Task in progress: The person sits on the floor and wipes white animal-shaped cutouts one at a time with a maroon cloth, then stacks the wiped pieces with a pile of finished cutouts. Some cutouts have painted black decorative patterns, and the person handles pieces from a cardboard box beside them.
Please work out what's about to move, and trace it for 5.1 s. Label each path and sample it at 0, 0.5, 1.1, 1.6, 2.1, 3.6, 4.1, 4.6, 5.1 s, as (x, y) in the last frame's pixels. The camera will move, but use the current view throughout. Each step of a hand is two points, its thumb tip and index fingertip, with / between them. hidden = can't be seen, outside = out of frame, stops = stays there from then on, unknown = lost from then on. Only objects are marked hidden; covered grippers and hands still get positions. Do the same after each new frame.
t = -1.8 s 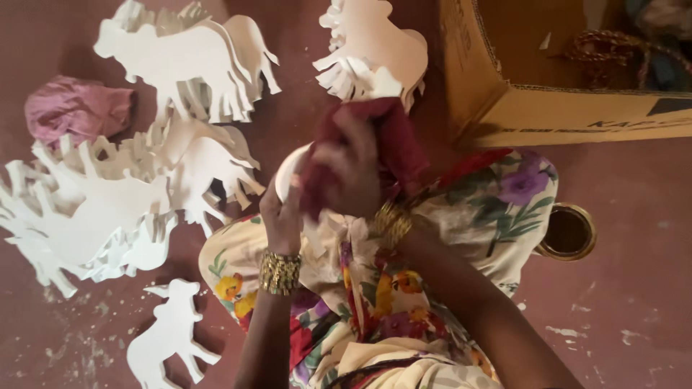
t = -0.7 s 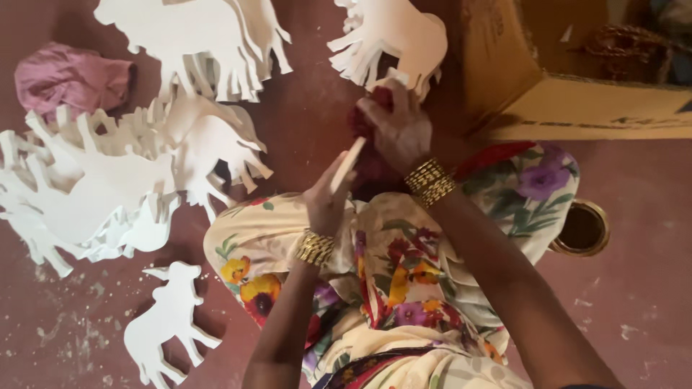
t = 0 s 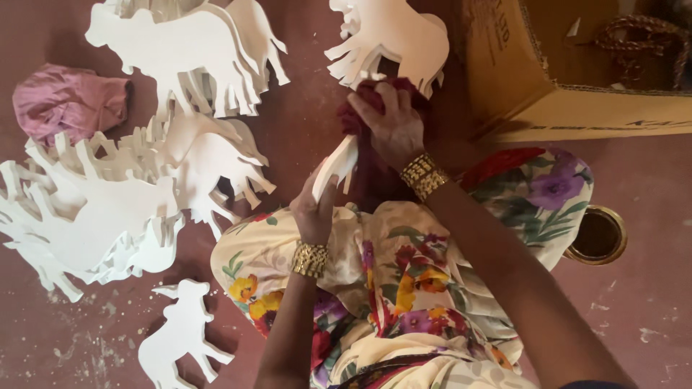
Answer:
maroon cloth: (378, 130) (364, 174) (409, 169) (409, 169) (349, 192) (363, 167) (357, 150) (383, 178) (384, 162)
plain white bull cutout: (341, 162) (319, 140) (338, 141) (332, 156) (337, 147) (332, 173) (317, 191) (318, 172) (312, 157)
left hand: (331, 179)/(321, 163) (300, 165)/(295, 158) (271, 164)/(275, 158) (341, 141)/(325, 122) (289, 161)/(307, 137) (328, 177)/(308, 150) (317, 173)/(303, 155) (293, 171)/(281, 161) (242, 183)/(239, 139)
right hand: (371, 116)/(353, 95) (356, 174)/(346, 154) (408, 129)/(400, 106) (341, 178)/(353, 148) (318, 217)/(313, 182) (348, 174)/(339, 142) (359, 146)/(345, 122) (381, 163)/(379, 148) (390, 120)/(381, 95)

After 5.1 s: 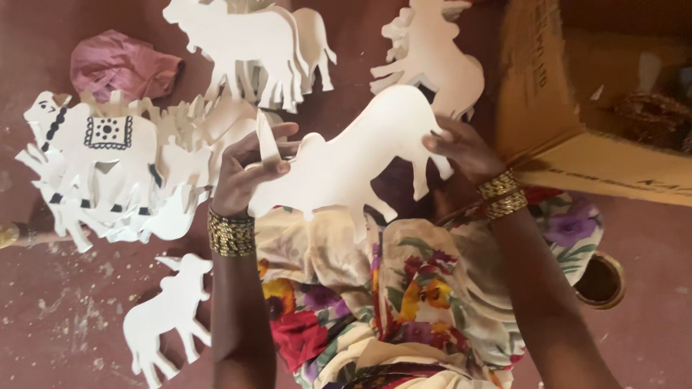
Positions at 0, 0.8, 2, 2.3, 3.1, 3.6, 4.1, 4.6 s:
maroon cloth: (402, 189) (402, 189) (391, 187) (382, 188) (383, 189) (379, 191) (378, 191) (373, 194)
plain white bull cutout: (351, 157) (458, 60) (445, 54) stops
bull cutout with black painted patterns: (99, 146) (99, 146) (99, 146) (99, 146) (99, 146) (99, 146) (106, 150) (145, 107)
left hand: (285, 167)/(289, 128) (392, 85)/(384, 82) (378, 125)/(365, 113) (339, 140)/(328, 129) (211, 159)/(218, 155) (151, 214)/(156, 213) (126, 183)/(156, 196) (203, 183)/(191, 197)
right hand: (425, 140)/(420, 117) (491, 109)/(490, 100) (387, 141)/(397, 119) (384, 166)/(386, 166) (381, 171)/(385, 180) (382, 174)/(385, 180) (379, 177)/(381, 177) (372, 174)/(379, 151)

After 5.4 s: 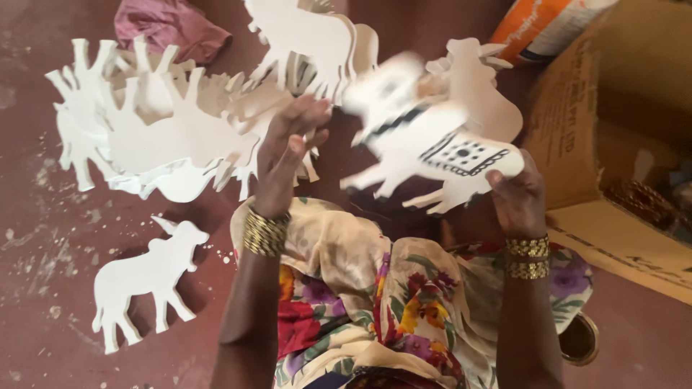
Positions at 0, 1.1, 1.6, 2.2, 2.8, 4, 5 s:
maroon cloth: (405, 211) (412, 186) (418, 182) (419, 204) (444, 214) (399, 225) (407, 235)
bull cutout with black painted patterns: (438, 149) (369, 176) (378, 187) (400, 178) (419, 191) (384, 171) (390, 184)
left hand: (296, 138)/(305, 101) (360, 163)/(357, 147) (364, 158)/(362, 152) (380, 164)/(376, 153) (391, 165)/(394, 153) (337, 141)/(363, 141) (364, 170)/(363, 153)
right hand: (492, 171)/(495, 148) (430, 175)/(433, 159) (395, 159)/(405, 140) (422, 160)/(427, 138) (455, 204)/(457, 178) (379, 230)/(389, 197) (382, 249)/(375, 229)

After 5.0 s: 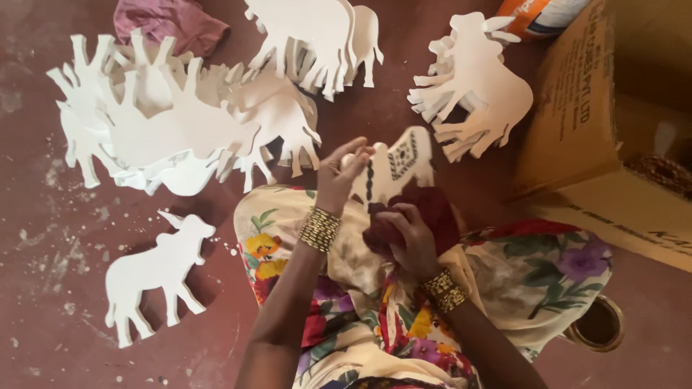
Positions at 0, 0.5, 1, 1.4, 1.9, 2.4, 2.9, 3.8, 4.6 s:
maroon cloth: (414, 219) (365, 165) (365, 165) (365, 165) (365, 165) (365, 165) (378, 169) (400, 187) (399, 190)
bull cutout with black painted patterns: (394, 168) (321, 90) (412, 100) (472, 81) (489, 80) stops
left hand: (366, 154)/(365, 137) (293, 126)/(275, 93) (313, 94)/(340, 85) (435, 104)/(430, 96) (472, 109)/(459, 90) (417, 118)/(409, 105) (401, 166)/(378, 151) (234, 137)/(253, 133) (201, 130)/(218, 134)
right hand: (388, 234)/(381, 214) (399, 193)/(399, 165) (478, 155)/(469, 147) (502, 140)/(496, 137) (496, 140)/(497, 137) (475, 141)/(509, 127) (418, 166)/(420, 154) (438, 183)/(431, 166) (432, 177)/(429, 170)

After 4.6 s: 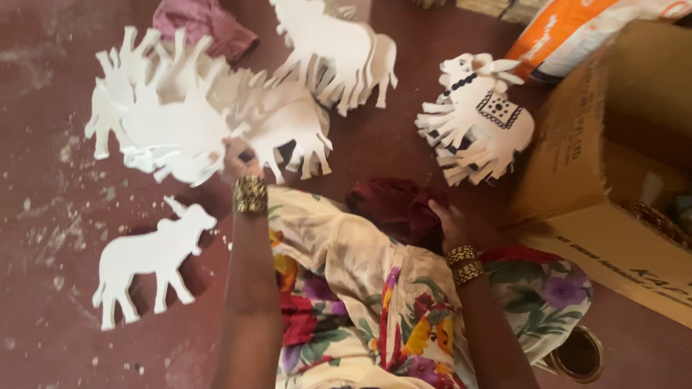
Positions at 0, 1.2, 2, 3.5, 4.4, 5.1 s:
maroon cloth: (398, 207) (426, 193) (417, 192) (426, 205) (405, 205) (407, 230)
plain white bull cutout: (184, 130) (386, 194) (396, 202) (406, 199) (409, 186) (368, 137)
left hand: (219, 126)/(234, 133) (368, 201)/(363, 196) (385, 212)/(380, 182) (389, 212)/(387, 187) (374, 194)/(373, 176) (313, 146)/(318, 141)
right hand: (430, 199)/(428, 193) (431, 168)/(455, 153) (407, 204)/(413, 177) (426, 219)/(437, 192) (391, 220)/(405, 196) (380, 256)/(372, 233)

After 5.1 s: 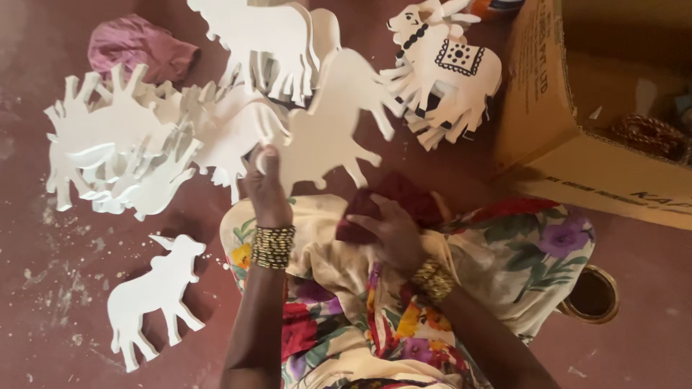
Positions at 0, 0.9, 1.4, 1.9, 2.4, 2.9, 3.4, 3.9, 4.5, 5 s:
maroon cloth: (389, 207) (419, 195) (373, 207) (366, 195) (368, 193) (392, 174) (352, 199) (367, 211) (369, 198) (369, 198)
plain white bull cutout: (322, 124) (385, 120) (359, 127) (389, 143) (362, 153) (364, 197) (389, 156) (310, 127) (319, 96) (446, 33)
left hand: (269, 149)/(275, 141) (362, 161)/(344, 142) (307, 153)/(350, 146) (311, 180)/(341, 180) (308, 200)/(336, 192) (343, 228)/(363, 195) (347, 214)/(347, 198) (251, 171)/(296, 148) (300, 118)/(324, 110) (433, 88)/(409, 64)
right hand: (370, 240)/(356, 220) (415, 172)/(418, 154) (365, 231)/(357, 200) (342, 215)/(347, 193) (372, 201)/(372, 176) (381, 169)/(387, 136) (351, 203)/(349, 186) (354, 237)/(354, 221) (355, 180)/(357, 143) (466, 104)/(466, 91)

